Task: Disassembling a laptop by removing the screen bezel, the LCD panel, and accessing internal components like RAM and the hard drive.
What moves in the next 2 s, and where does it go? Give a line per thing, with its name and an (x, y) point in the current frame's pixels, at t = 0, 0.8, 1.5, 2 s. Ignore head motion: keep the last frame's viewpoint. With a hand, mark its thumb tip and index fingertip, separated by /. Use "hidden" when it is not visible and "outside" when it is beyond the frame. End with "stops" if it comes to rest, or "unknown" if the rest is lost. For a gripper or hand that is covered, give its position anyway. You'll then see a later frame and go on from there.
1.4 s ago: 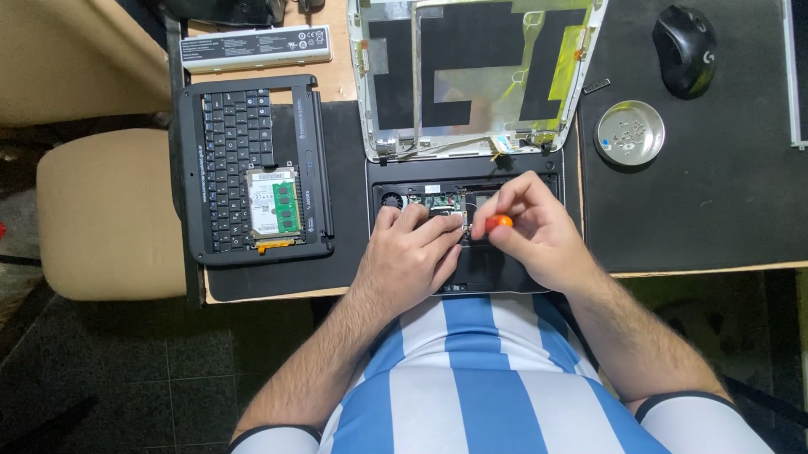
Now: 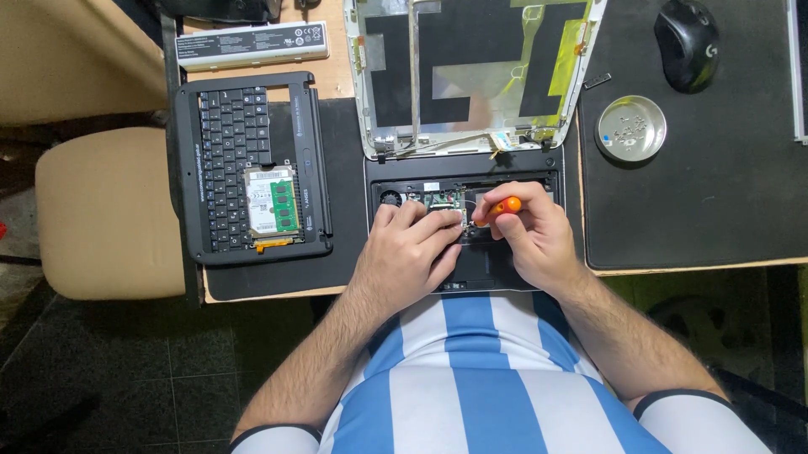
orange-handled screwdriver: (497, 212) (495, 213) (512, 218) (669, 155)
right hand: (500, 215)/(485, 196) (498, 216)/(484, 197) (537, 218)/(518, 197) (629, 154)/(642, 144)

